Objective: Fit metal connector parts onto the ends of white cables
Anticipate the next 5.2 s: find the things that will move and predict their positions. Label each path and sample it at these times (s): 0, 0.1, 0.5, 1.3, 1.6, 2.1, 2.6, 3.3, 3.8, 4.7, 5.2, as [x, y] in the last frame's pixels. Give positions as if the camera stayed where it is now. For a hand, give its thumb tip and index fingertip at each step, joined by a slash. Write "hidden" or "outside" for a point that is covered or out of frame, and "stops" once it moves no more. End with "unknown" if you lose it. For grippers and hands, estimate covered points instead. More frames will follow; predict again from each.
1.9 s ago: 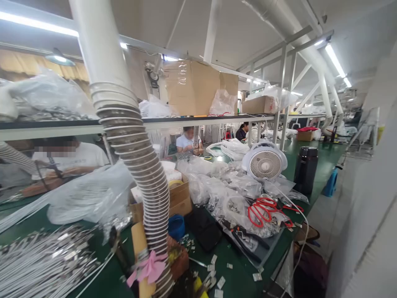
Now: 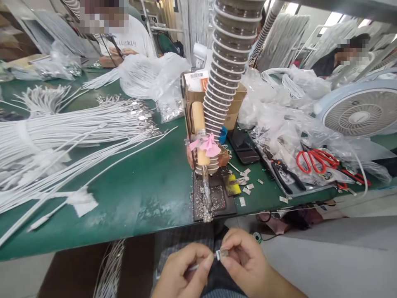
white cable: hidden [194, 267] [194, 267] [190, 264] [190, 247] [191, 234] [192, 230] [193, 230] [194, 238] [196, 266] [187, 269]
metal USB connector: [222, 254] [221, 255] [222, 254] [220, 246] [216, 228] [215, 215] [215, 212] [215, 213] [215, 221] [222, 250] [221, 257]
thin solder wire: hidden hidden hidden hidden hidden hidden hidden [218, 220] [217, 229] [228, 245] [227, 237]
right hand: [223, 258]/[221, 255] [226, 260]/[223, 257] [224, 252]/[223, 257] [227, 246]/[223, 242] [226, 236]/[226, 238] [223, 222]/[225, 228] [221, 220]/[222, 226] [222, 223]/[223, 229] [224, 233]/[223, 237] [229, 247]/[226, 244] [226, 254]/[222, 258]

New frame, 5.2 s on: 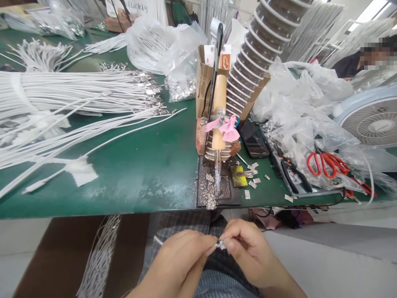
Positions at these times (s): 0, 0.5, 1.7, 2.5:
white cable: [186, 251] [185, 240] [190, 221] [189, 225]
metal USB connector: [221, 244] [221, 224] [219, 203] [219, 208]
thin solder wire: [230, 225] [230, 217] [222, 206] [222, 214]
left hand: [204, 247]/[217, 248] [203, 232]/[214, 232] [205, 208]/[214, 208] [204, 216]/[214, 216]
right hand: [227, 242]/[222, 245] [237, 223]/[238, 227] [224, 211]/[226, 214] [226, 219]/[227, 223]

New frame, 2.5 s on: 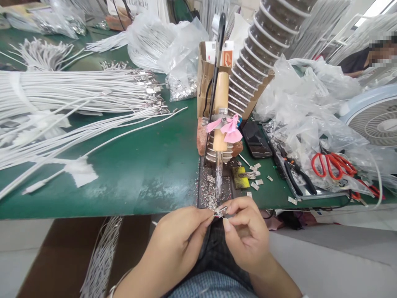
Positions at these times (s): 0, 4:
white cable: [104, 143] outside
left hand: [205, 220]/[215, 220] [140, 273]/[169, 255]
right hand: [227, 223]/[229, 227] outside

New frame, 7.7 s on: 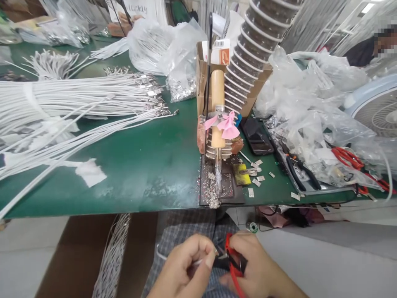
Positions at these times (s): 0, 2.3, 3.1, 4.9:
white cable: [194, 263] hidden [183, 275] hidden
right hand: [220, 288]/[236, 263] [210, 268]/[231, 266] [213, 275]/[231, 270] [228, 259]/[236, 266]

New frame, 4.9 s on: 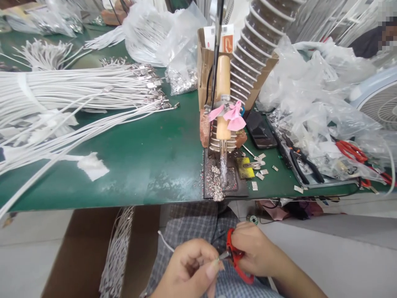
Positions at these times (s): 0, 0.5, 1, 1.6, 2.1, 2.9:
right hand: [231, 249]/[240, 256] [226, 253]/[241, 254] [232, 250]/[242, 254] [235, 253]/[242, 254] [229, 257]/[243, 254] [227, 254]/[239, 255]

